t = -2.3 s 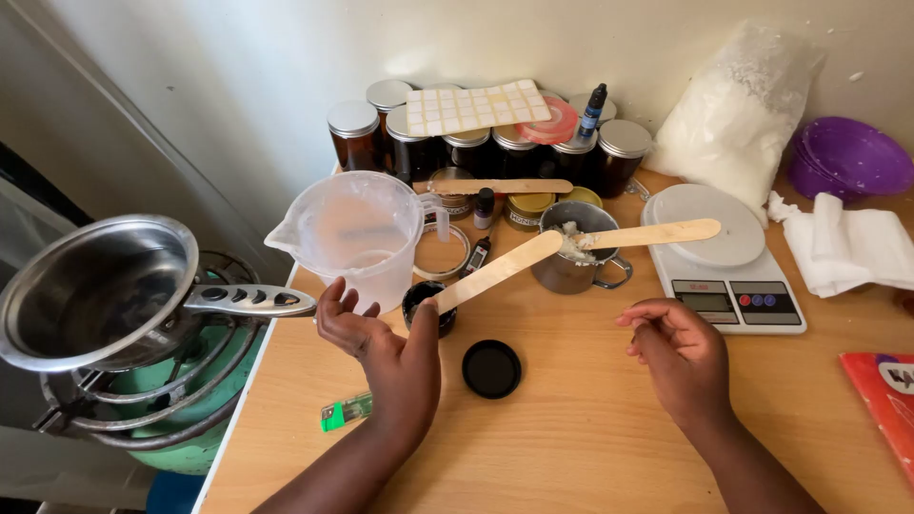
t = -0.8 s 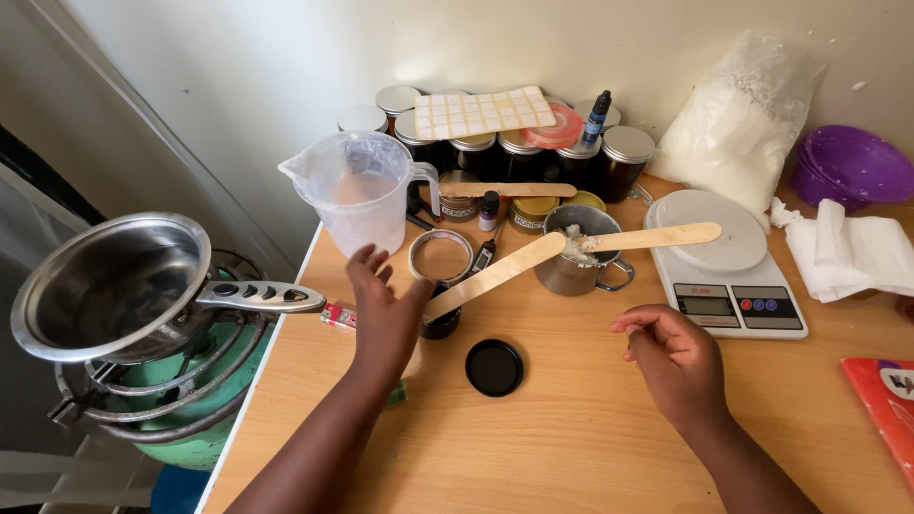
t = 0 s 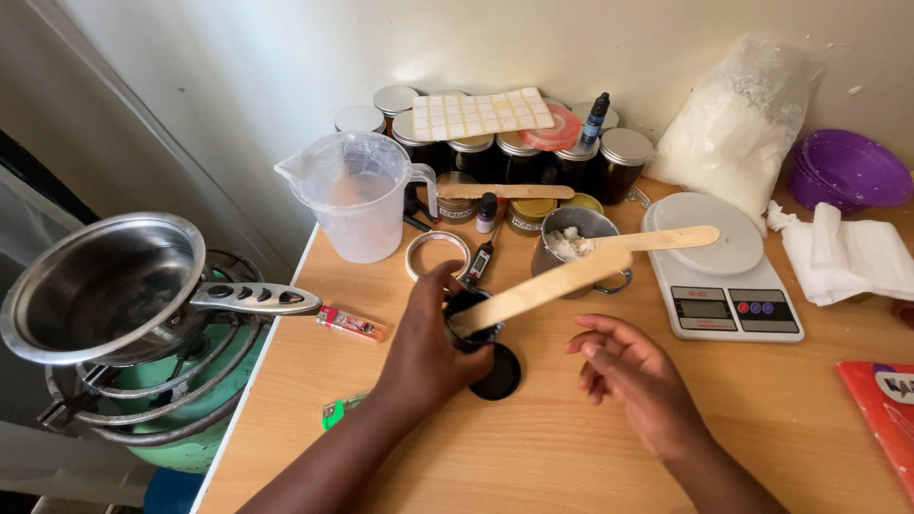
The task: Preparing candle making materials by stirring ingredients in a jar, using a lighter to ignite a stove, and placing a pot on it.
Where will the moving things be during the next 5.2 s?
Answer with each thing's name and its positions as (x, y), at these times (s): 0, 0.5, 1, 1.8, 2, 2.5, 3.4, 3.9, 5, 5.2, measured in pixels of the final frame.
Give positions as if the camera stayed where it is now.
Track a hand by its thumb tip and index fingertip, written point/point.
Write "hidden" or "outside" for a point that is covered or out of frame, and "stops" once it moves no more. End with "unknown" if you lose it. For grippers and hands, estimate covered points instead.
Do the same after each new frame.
small black jar: (473, 320) (505, 351) (510, 352) (509, 360) (509, 360) (505, 356) (490, 334) stops
wooden stirring stick: (543, 290) (613, 392) (600, 415) (603, 425) (585, 431) (607, 417) (585, 410) (614, 383) (612, 396) (607, 380)
left hand: (484, 346)/(463, 266) (512, 382)/(505, 291) (514, 384)/(509, 291) (505, 378)/(531, 325) (495, 376)/(531, 327) (500, 360)/(524, 330) (482, 341)/(496, 311) (488, 337)/(495, 323) (493, 346)/(495, 321) (490, 345)/(494, 328)
right hand: (592, 352)/(579, 322) (603, 389)/(587, 358) (580, 409)/(566, 381) (585, 424)/(570, 387) (571, 421)/(560, 390) (589, 394)/(571, 375) (573, 413)/(556, 378) (604, 376)/(579, 351) (597, 389)/(577, 359) (601, 368)/(571, 352)

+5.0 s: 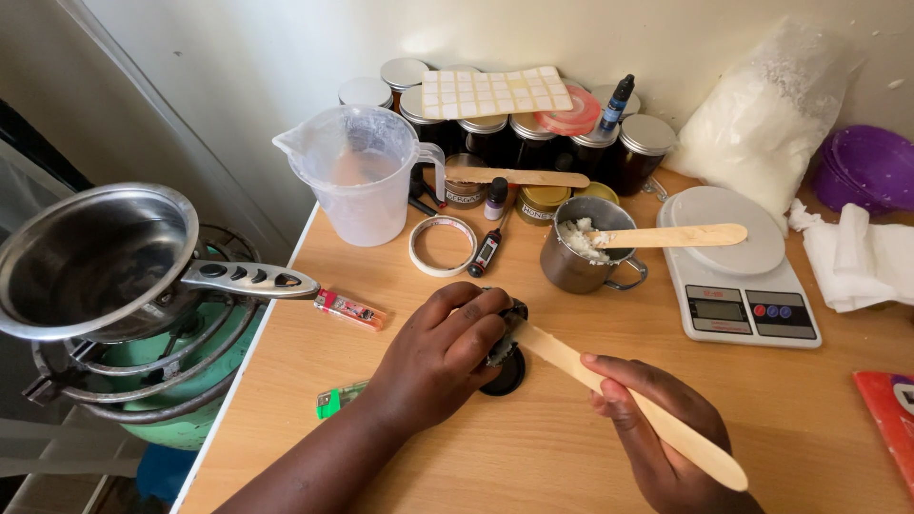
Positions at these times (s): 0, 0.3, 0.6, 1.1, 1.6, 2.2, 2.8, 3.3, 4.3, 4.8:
small black jar: (501, 331) (502, 333) (500, 335) (502, 334) (502, 339) (500, 324) (502, 323) (498, 330) (482, 322) (481, 326)
wooden stirring stick: (627, 403) (622, 385) (642, 398) (626, 396) (625, 419) (623, 416) (626, 404) (610, 402) (589, 411) (558, 411)
left hand: (502, 343)/(507, 318) (499, 342)/(505, 325) (495, 349)/(504, 312) (496, 343)/(504, 322) (478, 350)/(512, 321) (491, 335)/(503, 316) (489, 329)/(505, 321) (482, 326)/(500, 320) (485, 345)/(494, 291) (497, 362)/(483, 290)
right hand: (613, 395)/(591, 361) (617, 373)/(585, 353) (626, 389)/(606, 359) (612, 384)/(585, 360) (604, 399)/(583, 374) (604, 400)/(586, 368) (614, 385)/(590, 362) (602, 382)/(577, 363) (571, 410)/(555, 366) (554, 430)/(533, 390)

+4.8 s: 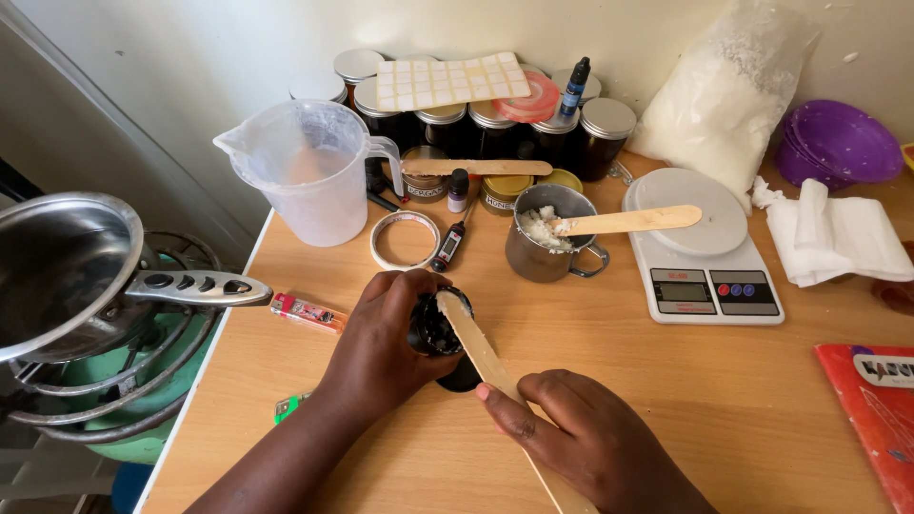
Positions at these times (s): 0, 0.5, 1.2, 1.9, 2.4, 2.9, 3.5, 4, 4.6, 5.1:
small black jar: (440, 323) (442, 327) (445, 332) (443, 337) (446, 333) (456, 335) (452, 332) (453, 343) (451, 348) (463, 359)
wooden stirring stick: (513, 407) (523, 413) (532, 419) (528, 413) (596, 407) (596, 399) (589, 404) (555, 418) (586, 418) (540, 422)
left hand: (458, 358)/(440, 286) (452, 357)/(446, 285) (453, 349)/(453, 286) (469, 382)/(417, 309) (463, 373)/(447, 292) (454, 366)/(469, 287) (478, 375)/(461, 311) (465, 389)/(474, 324) (460, 396)/(474, 328) (471, 408)/(485, 338)
right hand: (511, 426)/(486, 387) (517, 416)/(496, 368) (523, 425)/(508, 377) (533, 423)/(506, 385) (576, 403)/(553, 367) (579, 395)/(558, 358) (572, 395)/(552, 361) (552, 411)/(530, 379) (576, 405)/(554, 377) (561, 428)/(528, 394)

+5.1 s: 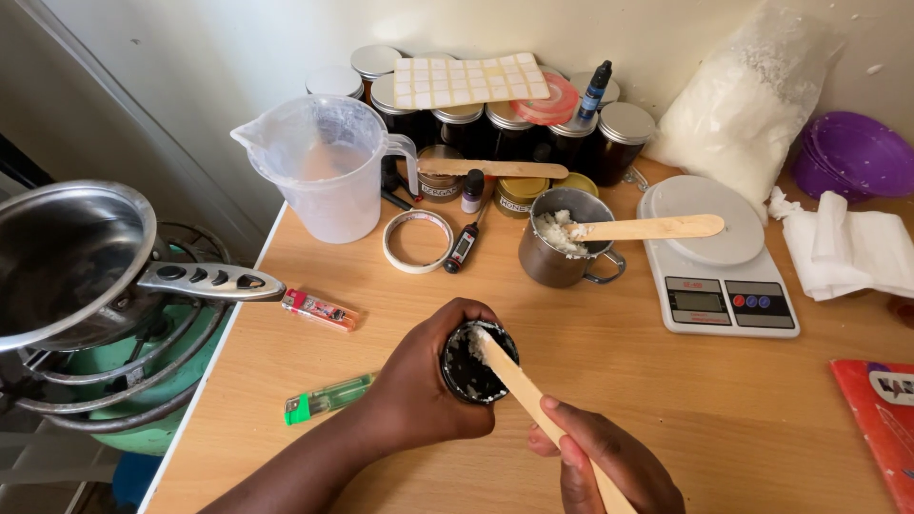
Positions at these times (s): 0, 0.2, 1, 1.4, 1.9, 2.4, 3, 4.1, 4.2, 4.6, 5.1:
small black jar: (477, 363) (473, 352) (470, 352) (469, 359) (464, 384) (459, 422) (481, 348) (481, 352) (480, 354) (477, 357) (473, 372)
wooden stirring stick: (557, 430) (587, 428) (577, 425) (583, 430) (602, 436) (616, 424) (622, 427) (618, 428) (612, 430) (580, 425) (581, 431)
left hand: (484, 412)/(500, 342) (485, 394)/(489, 329) (486, 403)/(487, 335) (476, 412)/(493, 343) (448, 437)/(497, 377) (411, 462)/(503, 399) (495, 424)/(496, 315) (513, 408)/(494, 320) (516, 402)/(489, 329) (504, 400)/(499, 343) (489, 428)/(500, 365)
right hand: (578, 437)/(545, 401) (596, 428)/(565, 398) (585, 425)/(558, 389) (582, 425)/(551, 392) (603, 427)/(558, 398) (618, 428)/(578, 400) (604, 409)/(581, 378) (609, 415)/(586, 379) (604, 417)/(580, 384) (590, 429)/(558, 397) (596, 437)/(557, 405)

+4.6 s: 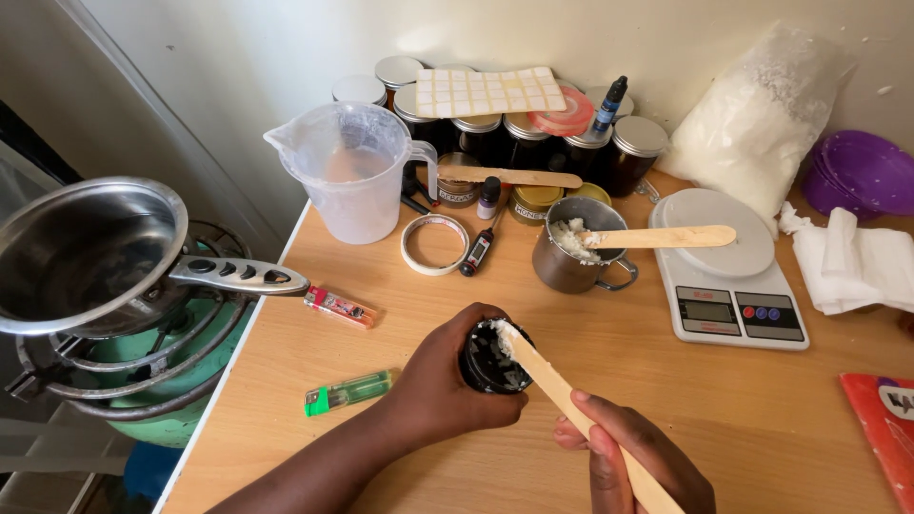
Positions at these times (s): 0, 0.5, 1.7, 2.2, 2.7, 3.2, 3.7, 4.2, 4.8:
small black jar: (494, 357) (490, 372) (487, 387) (486, 375) (494, 379) (490, 358) (493, 383) (489, 406) (499, 421)
wooden stirring stick: (596, 424) (596, 430) (598, 435) (593, 451) (652, 402) (653, 427) (593, 449) (573, 463) (604, 472)
left hand: (520, 399)/(515, 344) (505, 426)/(517, 366) (484, 443)/(519, 384) (487, 433)/(513, 371) (493, 416)/(521, 352) (490, 396)/(511, 331) (486, 429)/(516, 365) (466, 445)/(515, 391) (497, 437)/(527, 400)
right hand: (606, 427)/(574, 397) (612, 436)/(573, 405) (617, 452)/(569, 411) (625, 494)/(580, 451) (653, 386)/(611, 371) (633, 413)/(605, 381) (576, 458)/(545, 415) (579, 489)/(549, 456) (560, 486)/(533, 450)

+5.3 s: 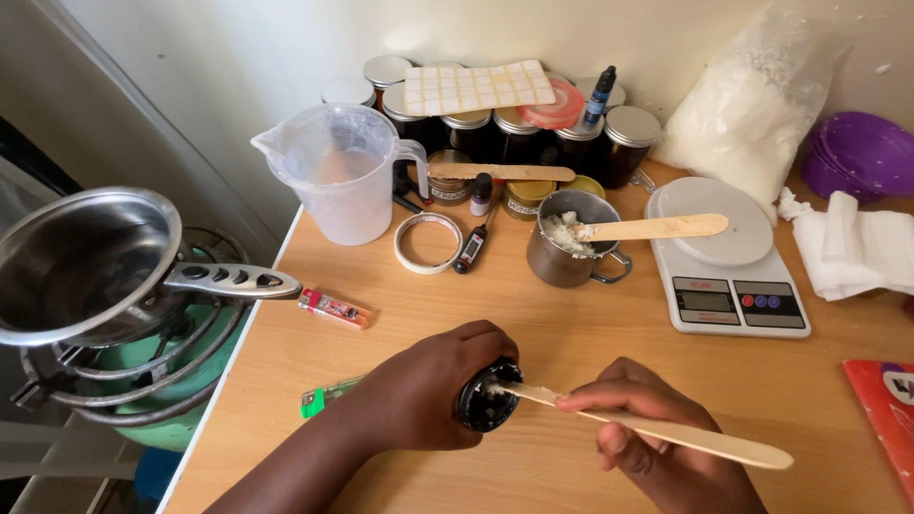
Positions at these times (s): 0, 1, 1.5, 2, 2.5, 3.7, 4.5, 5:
small black jar: (487, 395) (483, 385) (488, 368) (481, 364) (471, 347) (456, 330) (440, 304) (433, 291)
wooden stirring stick: (638, 424) (525, 403) (578, 313) (510, 427) (582, 324) (590, 378) (518, 338) (572, 296)
left hand: (470, 430)/(510, 374) (484, 433)/(500, 380) (488, 392)/(505, 333) (476, 389)/(501, 342) (479, 352)/(483, 309) (465, 339)/(466, 284) (435, 292)/(436, 261) (459, 315)/(421, 255)
right hand: (607, 431)/(560, 411) (499, 407)/(508, 410) (591, 297)/(582, 310) (496, 470)/(520, 477) (565, 328)/(573, 338) (582, 382)/(555, 380) (542, 326)/(525, 325) (621, 282)/(589, 285)

